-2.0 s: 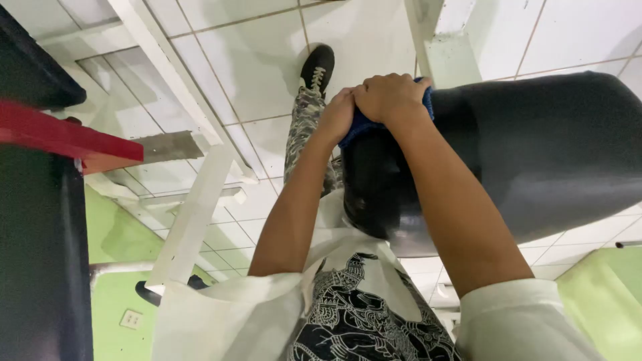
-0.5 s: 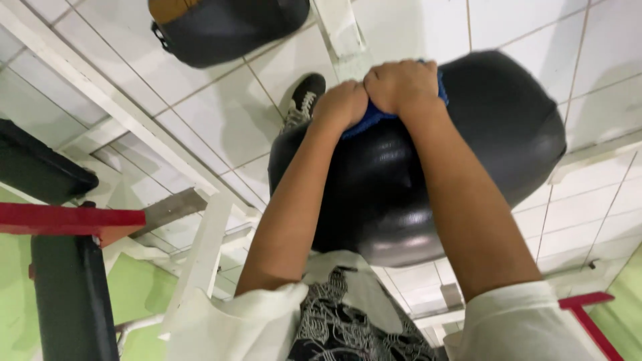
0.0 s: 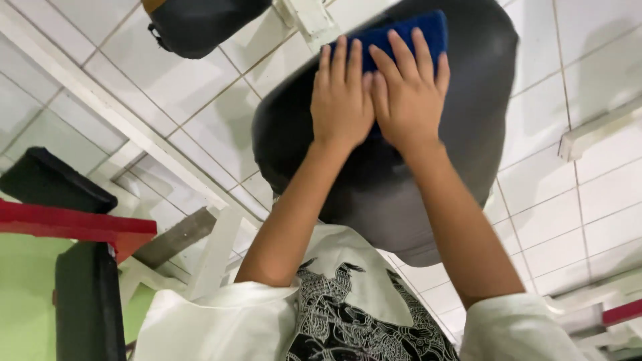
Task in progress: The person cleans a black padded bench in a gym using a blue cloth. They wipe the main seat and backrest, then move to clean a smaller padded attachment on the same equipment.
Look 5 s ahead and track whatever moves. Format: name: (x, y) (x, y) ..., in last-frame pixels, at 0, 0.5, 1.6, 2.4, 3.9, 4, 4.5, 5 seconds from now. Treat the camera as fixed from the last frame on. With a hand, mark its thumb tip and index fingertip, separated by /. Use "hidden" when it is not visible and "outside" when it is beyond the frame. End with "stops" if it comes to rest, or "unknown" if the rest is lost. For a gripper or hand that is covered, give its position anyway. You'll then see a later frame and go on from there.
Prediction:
blue cloth: (386, 55) (468, 63) (411, 9) (403, 182) (373, 188) (351, 201) (454, 177) (475, 176)
left hand: (370, 75)/(358, 43) (455, 71)/(457, 24) outside/(385, 13) (396, 195)/(408, 168) (355, 202)/(367, 175) (334, 217)/(343, 191) (458, 186)/(483, 170) (489, 168)/(494, 152)
right hand: (375, 74)/(372, 50) (465, 75)/(473, 38) outside (386, 196)/(402, 178) (355, 202)/(375, 184) (337, 217)/(352, 201) (435, 185)/(454, 175) (494, 178)/(498, 166)

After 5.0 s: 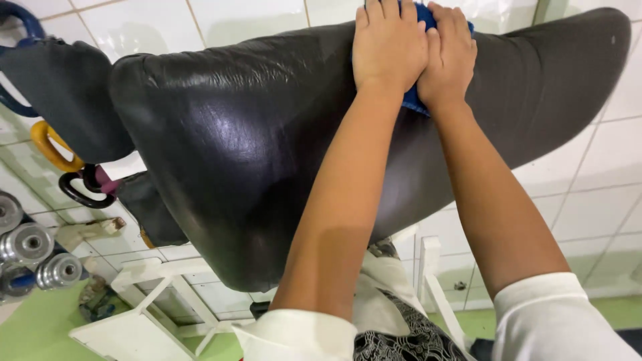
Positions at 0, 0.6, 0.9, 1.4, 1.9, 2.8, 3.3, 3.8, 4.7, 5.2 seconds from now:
blue cloth: (419, 55) (403, 147) (375, 221) (492, 157) (529, 137) (412, 182) (541, 69) (527, 76) (397, 141) (443, 119)
left hand: (422, 25)/(404, 3) (404, 152)/(412, 115) (375, 224)/(396, 200) (495, 159)/(516, 134) (550, 121)/(539, 116) (405, 181)/(428, 154) (529, 71)/(556, 34) (542, 50)/(530, 48) (387, 144)/(400, 105) (439, 116)/(457, 77)
right hand: (434, 32)/(430, 6) (406, 156)/(430, 135) (377, 228)/(401, 212) (483, 162)/(505, 149) unknown

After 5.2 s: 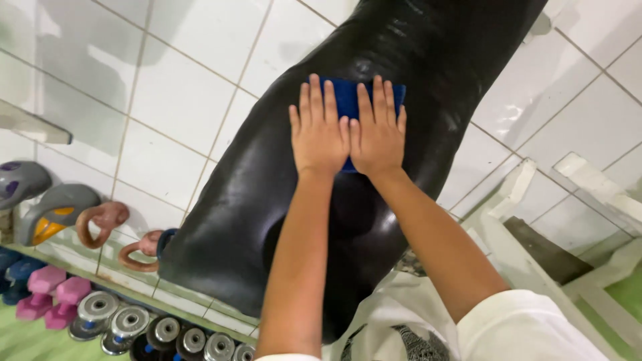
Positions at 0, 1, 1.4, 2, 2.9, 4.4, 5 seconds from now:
blue cloth: (351, 116) (375, 59) (371, 212) (376, 260) (432, 162) (311, 268) (404, 164)
left hand: (347, 117)/(328, 83) (367, 65)/(350, 30) (366, 223)/(362, 195) (380, 277)/(392, 253) (434, 169)/(436, 135) (302, 272)/(295, 250) (397, 162)/(397, 130)
right hand: (352, 120)/(360, 86) (377, 62)/(385, 30) (372, 221)/(385, 199) (375, 272)/(394, 254) (430, 172)/(452, 155) (307, 271)/(321, 249) (407, 163)/(426, 139)

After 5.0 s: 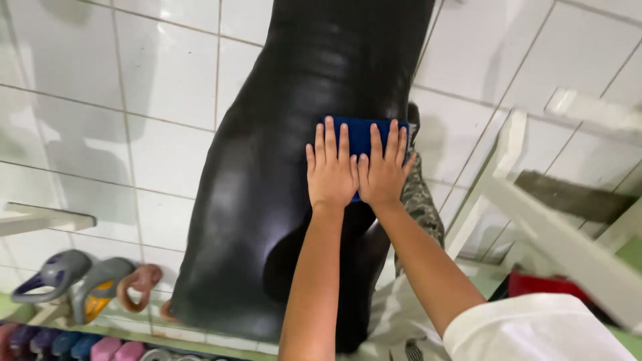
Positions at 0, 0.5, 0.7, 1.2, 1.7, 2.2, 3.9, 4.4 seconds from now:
blue cloth: (362, 153) (401, 16) outside outside outside outside outside (316, 6)
left hand: (355, 154)/(344, 124) (394, 21)/outside outside outside outside outside outside (315, 32)/(285, 2)
right hand: (364, 152)/(374, 124) (397, 22)/outside outside outside outside outside unknown

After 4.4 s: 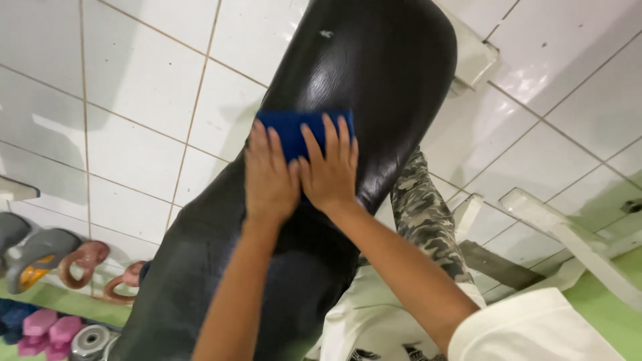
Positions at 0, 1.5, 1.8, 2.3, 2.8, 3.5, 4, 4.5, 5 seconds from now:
blue cloth: (301, 145) outside (437, 50) (376, 198) (387, 33) outside (282, 133) (239, 230) (382, 109)
left hand: (296, 161)/(272, 131) outside (442, 59)/(445, 24) (382, 202)/(397, 176) (379, 44)/(359, 16) outside (272, 148)/(255, 141) (246, 245)/(220, 232) (382, 126)/(371, 101)
right hand: (301, 158)/(304, 127) outside (451, 64)/(459, 50) (381, 205)/(395, 188) (384, 42)/(388, 9) outside (276, 144)/(267, 116) (246, 242)/(223, 227) (396, 114)/(377, 99)

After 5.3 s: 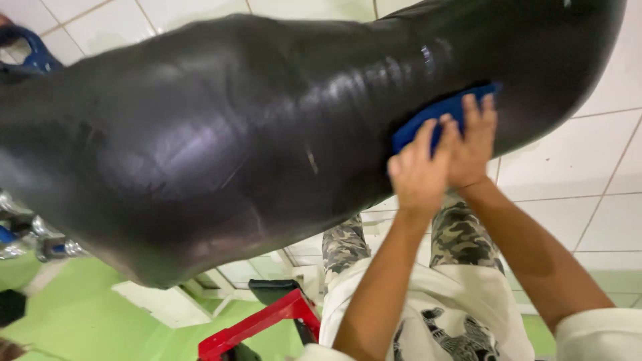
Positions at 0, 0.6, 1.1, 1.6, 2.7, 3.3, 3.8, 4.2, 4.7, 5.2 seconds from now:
blue cloth: (441, 130) (163, 237) (136, 238) (171, 263) (15, 162) (156, 133) (322, 78) (474, 45) (264, 41) (41, 111)
left hand: (440, 145)/(449, 127) (184, 252)/(150, 244) (113, 264)/(127, 242) (204, 270)/(179, 264) (12, 152)/(5, 130) (183, 140)/(141, 107) (339, 98)/(326, 53) (489, 65)/(499, 24) (267, 37)/(255, 9) (46, 126)/(22, 103)
right hand: (437, 136)/(439, 117) (171, 260)/(139, 249) (110, 263)/(116, 240) (180, 286)/(159, 278) outside (174, 138)/(154, 98) (344, 93)/(343, 48) (487, 67)/(505, 23) (261, 29)/outside (58, 115)/(37, 81)

